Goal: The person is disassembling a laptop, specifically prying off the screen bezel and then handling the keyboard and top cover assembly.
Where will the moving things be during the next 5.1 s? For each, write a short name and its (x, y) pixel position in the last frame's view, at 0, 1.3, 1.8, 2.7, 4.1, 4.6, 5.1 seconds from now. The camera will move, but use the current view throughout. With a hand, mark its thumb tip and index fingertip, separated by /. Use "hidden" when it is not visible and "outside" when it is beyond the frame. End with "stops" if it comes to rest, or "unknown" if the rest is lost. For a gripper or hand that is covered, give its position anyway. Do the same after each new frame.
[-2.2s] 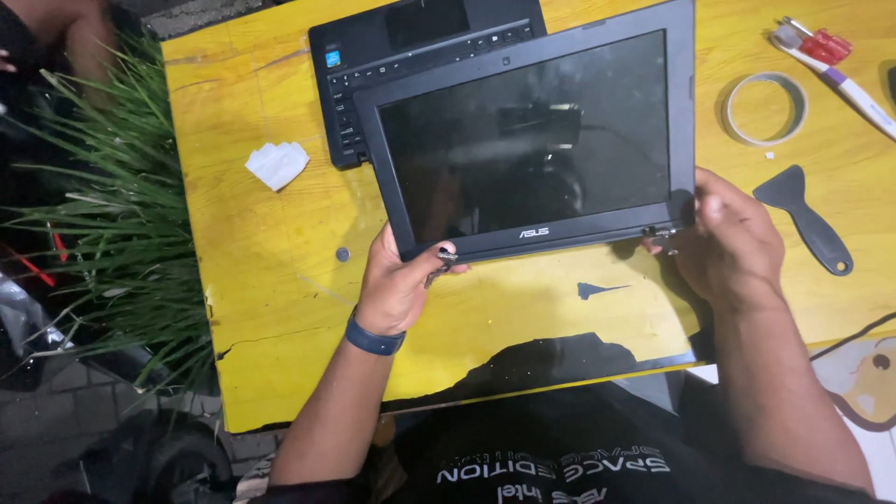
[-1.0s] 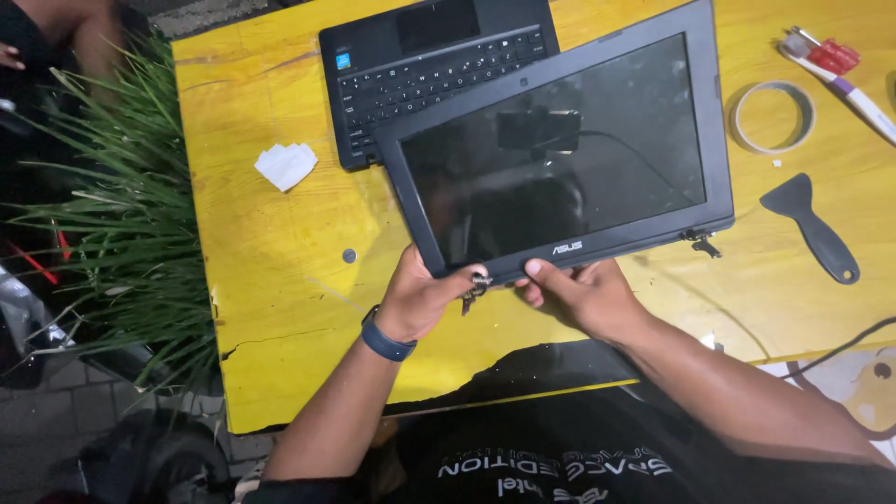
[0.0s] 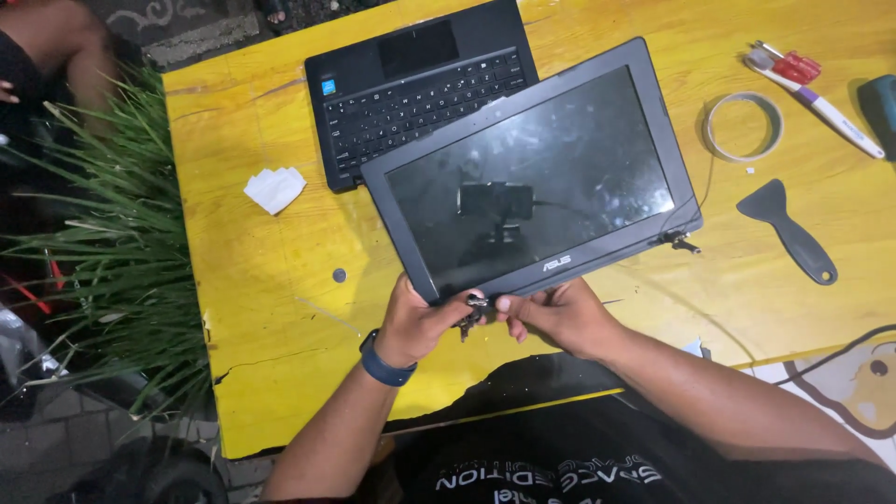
ASUS laptop screen assembly: (532, 179) (507, 166) (494, 168) (469, 191) (494, 185) (481, 195) (449, 182)
left hand: (483, 296)/(484, 262) (447, 290)/(451, 245) (413, 286)/(420, 237) (469, 289)/(497, 308) (451, 284)/(487, 324) (478, 300)/(506, 324) (445, 287)/(474, 310)
right hand: (507, 310)/(500, 304) (547, 269)/(524, 284) (568, 250)/(543, 283) (509, 266)/(511, 318) (523, 268)/(546, 322) (518, 275)/(542, 329) (616, 296)/(592, 259)

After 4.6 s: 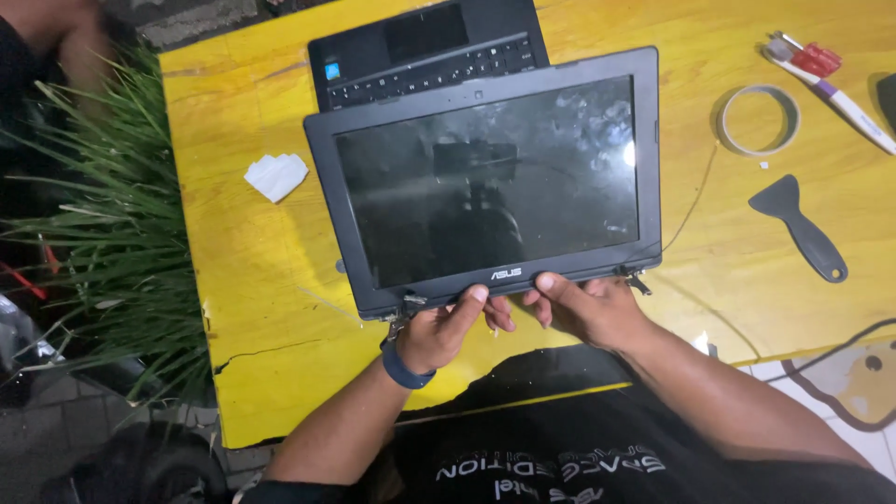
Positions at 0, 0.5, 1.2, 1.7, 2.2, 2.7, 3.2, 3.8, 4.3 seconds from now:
ASUS laptop screen assembly: (489, 183) (455, 170) (422, 192) (407, 206) (420, 215) (447, 225) (442, 222) (461, 232) (478, 232)
left hand: (484, 292)/(512, 316) (450, 278)/(479, 301) (497, 285)/(500, 281) (490, 291)/(500, 292) (503, 304)/(512, 303) (511, 321)/(515, 317) (513, 320)/(519, 315) (518, 325)/(519, 309) (529, 332)/(531, 301)
right hand: (524, 266)/(548, 321) (624, 289)/(601, 251) (579, 271)/(564, 270) (565, 273)/(555, 274) (583, 260)/(563, 241) (618, 178)/(601, 189) (626, 153)/(605, 173) (637, 116)/(623, 128) (545, 146)/(555, 145)

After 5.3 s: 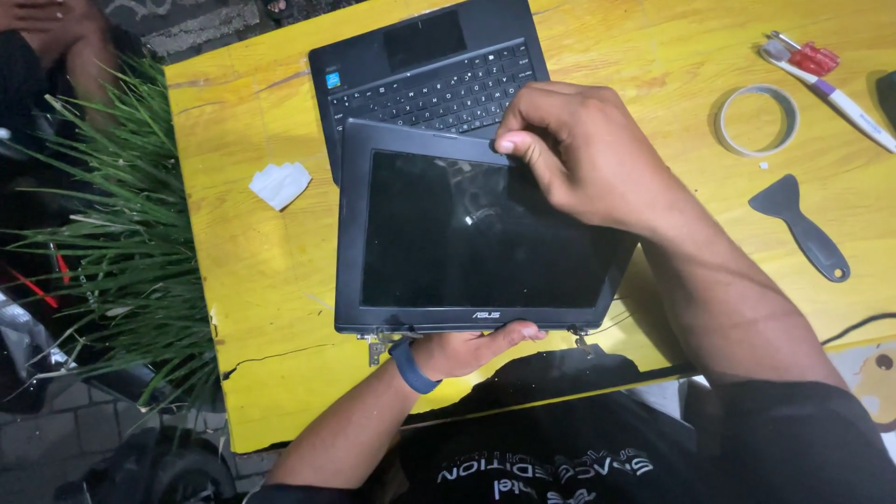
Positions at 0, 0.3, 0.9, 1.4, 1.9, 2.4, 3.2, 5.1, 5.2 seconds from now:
ASUS laptop screen assembly: (490, 235) (504, 232) (544, 230) (568, 214) (564, 215) (553, 225) (529, 240) (526, 257) (526, 258)
left hand: (538, 337)/(518, 308) (548, 350)/(554, 297) (454, 297)/(442, 254) (451, 196)/(439, 151) (443, 177)/(445, 183) (465, 183)/(466, 188) (448, 186)/(454, 196) (461, 201)/(471, 199) (462, 204)/(471, 200)
right hand: (495, 137)/(506, 149) (485, 138)/(493, 146) (514, 142)/(537, 159) (507, 152)/(523, 156) (496, 172)/(522, 175) (479, 184)/(497, 186) (513, 165)/(509, 169) unknown

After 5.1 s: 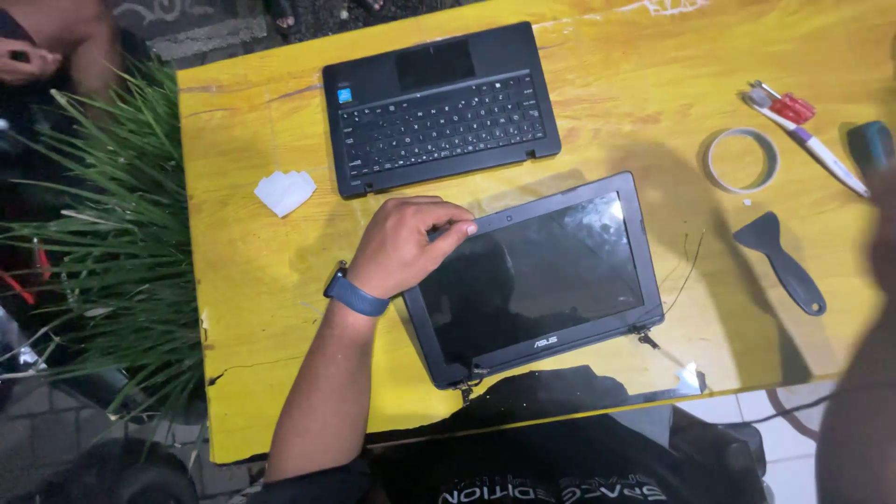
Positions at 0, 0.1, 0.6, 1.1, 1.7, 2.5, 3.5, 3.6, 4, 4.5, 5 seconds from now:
ASUS laptop screen assembly: (526, 279) (526, 280) (528, 287) (524, 299) (522, 305) stops
left hand: (466, 222)/(475, 220) (467, 224)/(475, 221) (464, 226)/(475, 223) (486, 230)/(484, 238) (499, 238)/(487, 248) (502, 240)/(482, 256) (475, 237)/(475, 248) stops

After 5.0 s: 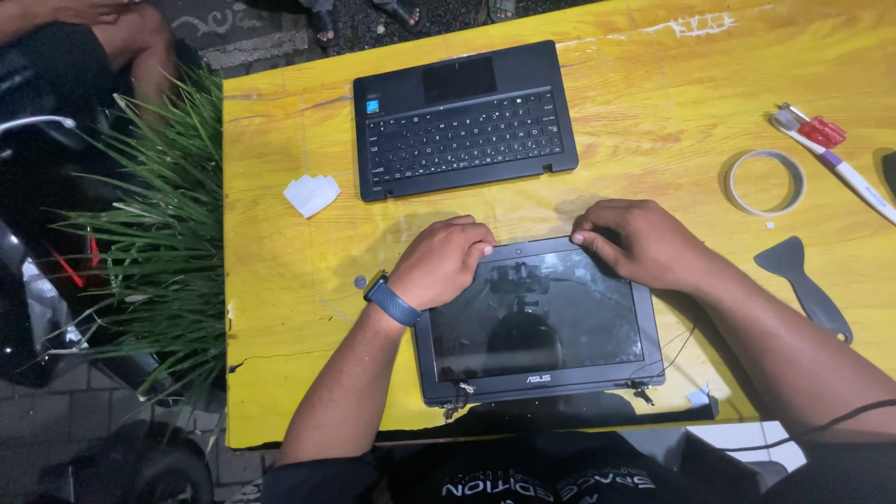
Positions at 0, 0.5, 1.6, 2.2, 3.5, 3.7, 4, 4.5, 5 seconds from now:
ASUS laptop screen assembly: (532, 316) (531, 317) (544, 308) (555, 291) (565, 272) (564, 269) (562, 271) (518, 249) (521, 248)
left hand: (485, 242)/(488, 254) (484, 241)/(487, 253) (483, 244)/(486, 252) (461, 232)/(468, 233) (444, 226)/(432, 254) (445, 250)/(439, 267) (442, 246)/(443, 261) (396, 233)/(405, 233) (396, 235)/(398, 222)
right hand: (573, 235)/(581, 241) (572, 236)/(582, 241) (589, 225)/(595, 232) (607, 208)/(611, 216) (624, 188)/(626, 197) (624, 185)/(627, 195) (625, 185)/(630, 194) (639, 209)/(643, 227) (644, 241)/(649, 251)

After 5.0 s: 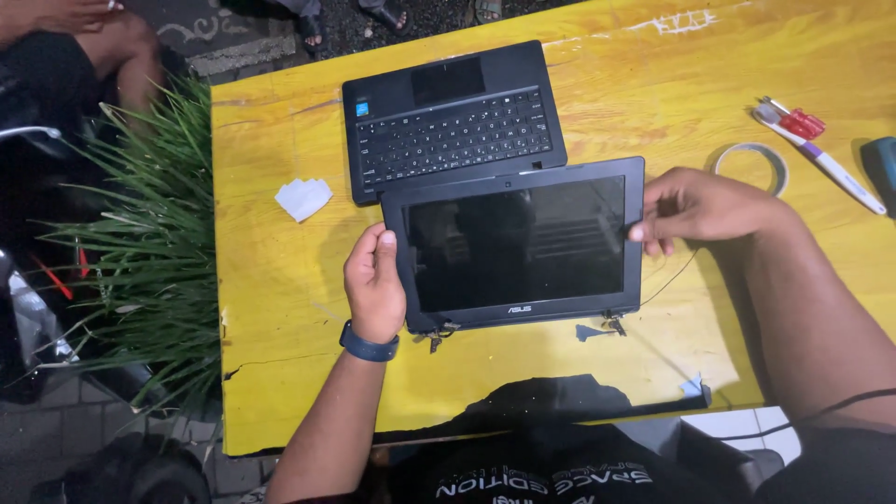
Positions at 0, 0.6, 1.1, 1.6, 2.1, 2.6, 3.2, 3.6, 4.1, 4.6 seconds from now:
ASUS laptop screen assembly: (515, 245) (532, 219) (525, 199) (528, 181) (528, 184) (484, 144) (503, 176) (506, 168) (488, 181) (466, 202)
left hand: (391, 236)/(392, 223) (417, 249)/(396, 204) (408, 240)/(405, 209) (428, 245)/(427, 208) (428, 250)/(438, 223) (354, 262)/(401, 217) (452, 268)/(460, 290) (458, 268)/(461, 268) (465, 272)/(485, 271) (495, 289)/(506, 278)
right hand: (636, 234)/(641, 244) (646, 189)/(666, 213) (636, 150)/(647, 177) (646, 141)/(634, 170) (649, 152)/(639, 161) (622, 193)/(616, 210) (631, 232)/(621, 236) (627, 211)/(606, 207) (616, 229)/(591, 218) (595, 247)/(573, 238)

